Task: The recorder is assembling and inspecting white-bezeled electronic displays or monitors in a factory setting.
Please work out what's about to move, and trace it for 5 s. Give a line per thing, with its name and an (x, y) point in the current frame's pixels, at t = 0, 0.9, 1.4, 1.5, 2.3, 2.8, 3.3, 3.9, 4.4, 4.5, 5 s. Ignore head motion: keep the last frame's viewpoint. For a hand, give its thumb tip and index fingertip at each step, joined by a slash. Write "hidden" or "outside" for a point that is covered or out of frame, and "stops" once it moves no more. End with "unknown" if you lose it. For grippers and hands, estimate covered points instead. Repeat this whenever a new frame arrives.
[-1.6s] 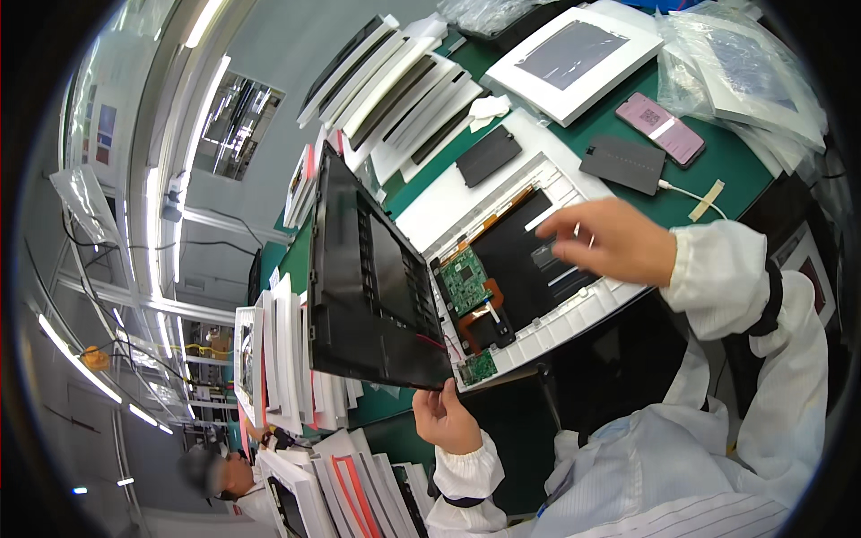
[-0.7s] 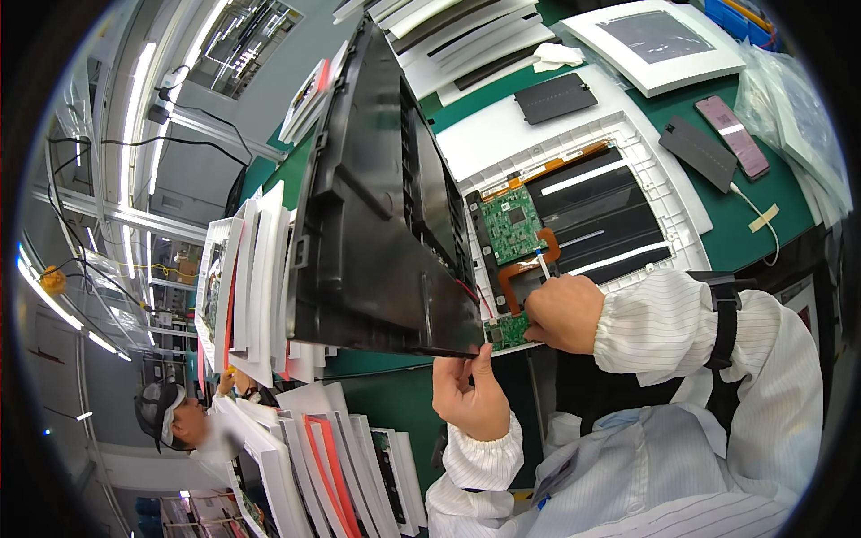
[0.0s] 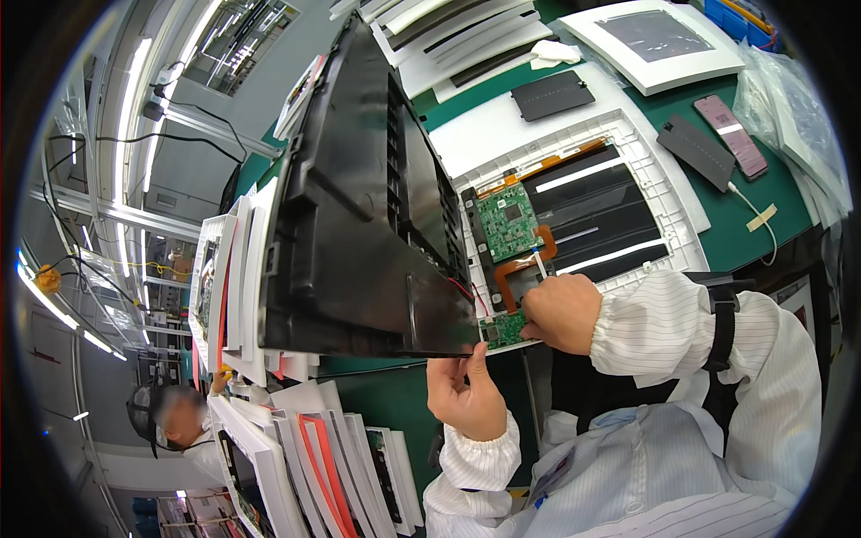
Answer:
white-bezeled display: (570, 223) (570, 223) (572, 216) (580, 215) (566, 220) (562, 223) (563, 225) (570, 226) (568, 202) (551, 157) (492, 93)
black display back cover: (374, 215) (586, 205) (575, 216) (584, 214) (574, 218) (569, 222) (568, 224) (574, 225) (566, 179) (550, 133) hidden
left hand: (478, 344)/(459, 344) (534, 339)/(534, 330) (544, 341)/(544, 326) (549, 336)/(550, 321) (513, 340)/(518, 332) (469, 334)/(449, 319) (466, 331)/(456, 306) (456, 329)/(444, 303) (392, 296)/(395, 266) (375, 259)/(374, 223) (399, 178)/(396, 171)
right hand: (528, 333)/(542, 323) (645, 123)/(628, 125) (652, 170)/(651, 169) (658, 169)/(658, 158) (646, 195)/(649, 170) (679, 293)/(665, 265) (679, 299)/(672, 270) (688, 295)/(682, 255) (696, 202)/(699, 151) (683, 124)/(683, 76) (611, 56)/(605, 37)

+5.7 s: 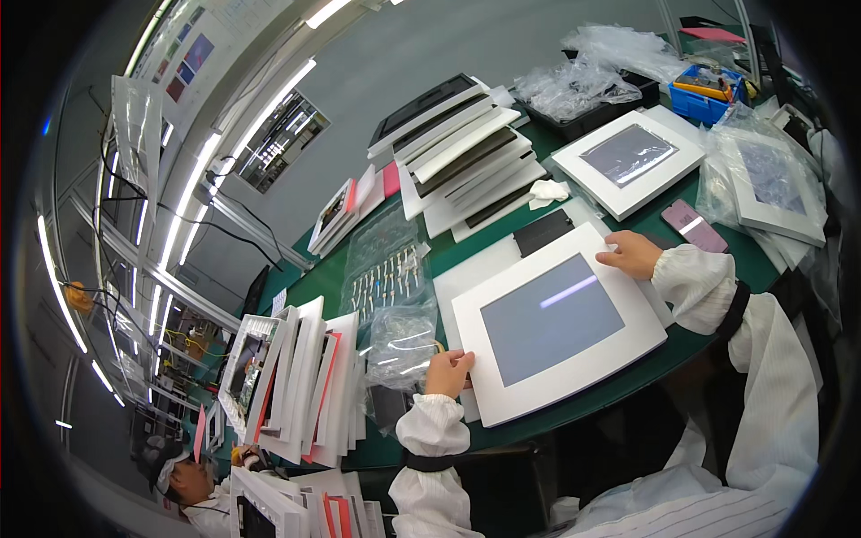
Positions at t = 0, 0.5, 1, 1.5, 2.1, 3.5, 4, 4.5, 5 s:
left hand: (470, 353)/(471, 356) (585, 470)/(585, 464) (571, 448)/(573, 430) (566, 439)/(562, 424) (562, 437)/(558, 418) (569, 451)/(558, 448) (561, 437)/(559, 433) (560, 449)/(558, 445) (563, 458)/(558, 443)
right hand: (601, 258)/(609, 242) (673, 306)/(689, 312) (686, 300)/(701, 317) (687, 298)/(704, 315) (682, 302)/(698, 320) (684, 300)/(700, 317) (690, 295)/(706, 314) (687, 298)/(701, 316) (686, 300)/(699, 318)

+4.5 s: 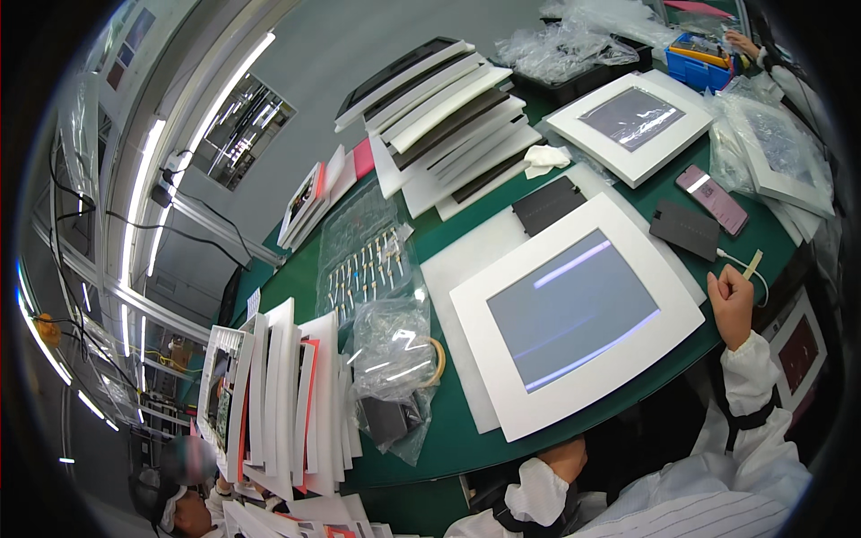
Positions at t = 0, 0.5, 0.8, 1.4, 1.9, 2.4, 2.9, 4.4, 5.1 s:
clear plastic bag: hidden hidden hidden hidden hidden hidden hidden (631, 17) (606, 15)
left hand: (578, 444)/(575, 439) (582, 453)/(575, 438) (585, 456)/(575, 439) (568, 460)/(577, 455) (569, 459)/(579, 455) (572, 452)/(578, 445) (588, 449)/(576, 448) (586, 414)/(580, 404) (604, 352)/(587, 342)

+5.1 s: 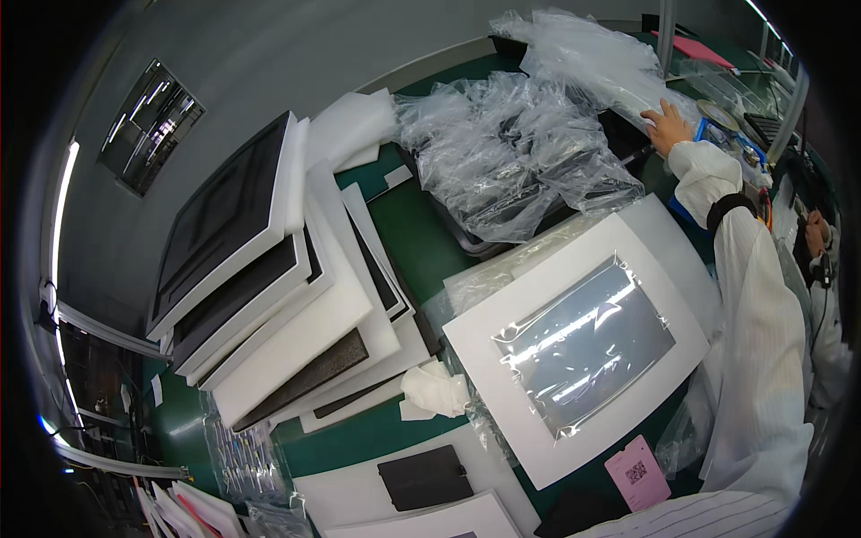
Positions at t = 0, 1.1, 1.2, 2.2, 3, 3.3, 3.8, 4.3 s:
white-bezeled display: (430, 522) (430, 522) (430, 522) outside (576, 344) (585, 339) (601, 406) (601, 406)
clear plastic bag: (599, 70) (578, 456) (580, 455) outside stops
left hand: (486, 531)/(470, 518) outside outside outside (504, 471)/(501, 451) (529, 438)/(517, 426) (321, 521)/(311, 502) outside
right hand: (648, 126)/(643, 113) (657, 374)/(647, 379) (660, 371)/(648, 375) outside (693, 289)/(686, 276) (687, 290)/(686, 276) (537, 325)/(532, 280) (279, 226)/(255, 196)

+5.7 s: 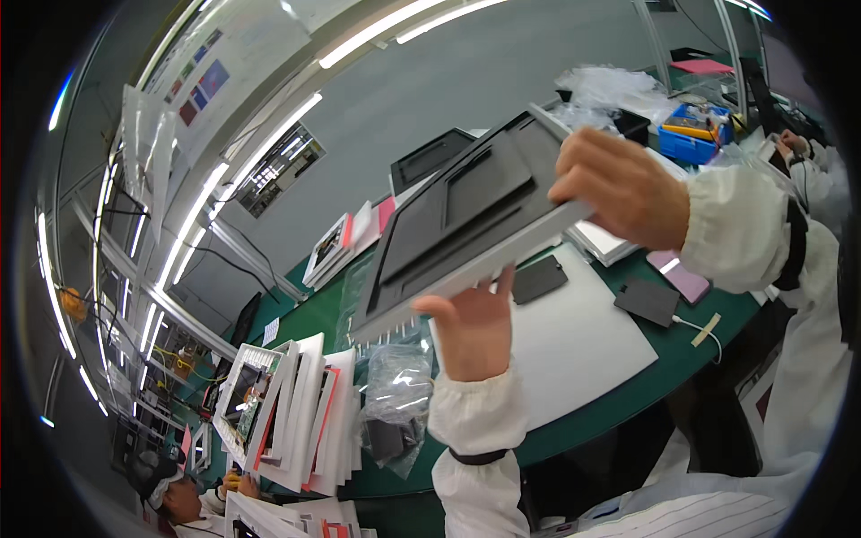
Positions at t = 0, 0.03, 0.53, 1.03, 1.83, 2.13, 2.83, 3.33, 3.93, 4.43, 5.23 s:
white-bezeled display: (457, 215) (464, 228) (515, 359) (541, 391) (532, 371) stops
flat black battery pack: (647, 301) (647, 301) (647, 301) (647, 301) (647, 301) (647, 301) (567, 285) (524, 358) (529, 359) (533, 364) (537, 372)
white charging cable: (704, 331) (704, 331) hidden hidden (711, 310) (689, 317) (684, 317) (682, 319) (682, 319) hidden hidden
left hand: (433, 288)/(453, 246) (408, 290)/(437, 244) (445, 402)/(461, 371) (458, 424)/(467, 400) (564, 461)/(559, 446) (645, 333)/(613, 312) (556, 300)/(523, 290) (505, 357)/(496, 342) (512, 362)/(498, 340) (525, 374)/(516, 344) (517, 358)/(497, 322)
right hand: (569, 183)/(571, 166) (574, 204)/(576, 189) (589, 255)/(576, 271) (615, 298)/(603, 309) (673, 321)/(677, 319) (676, 318)/(677, 317) (681, 321)/(675, 307) (581, 353)/(568, 329) (550, 352)/(532, 317) (543, 359)/(536, 327) (535, 339)/(525, 309)

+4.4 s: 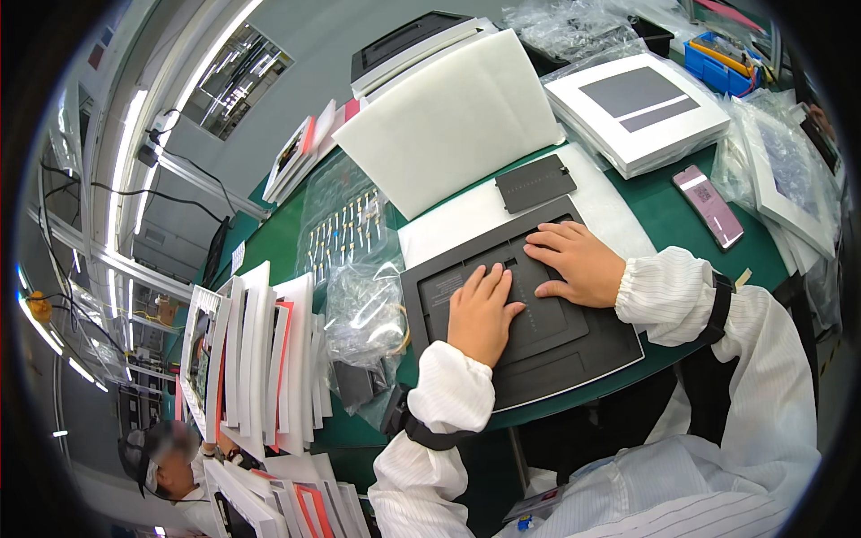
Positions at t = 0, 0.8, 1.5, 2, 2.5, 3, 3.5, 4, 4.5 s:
left hand: (516, 308)/(506, 269) (505, 285)/(480, 236) (499, 271)/(484, 231) (497, 282)/(479, 238) (501, 283)/(481, 237) stops
right hand: (540, 291)/(532, 248) (530, 263)/(516, 223) (528, 259)/(516, 219) (544, 231)/(540, 202) (528, 262)/(525, 217) (529, 265)/(526, 215) (515, 264)/(530, 219) (518, 255)/(531, 217) (572, 201)/(540, 158)

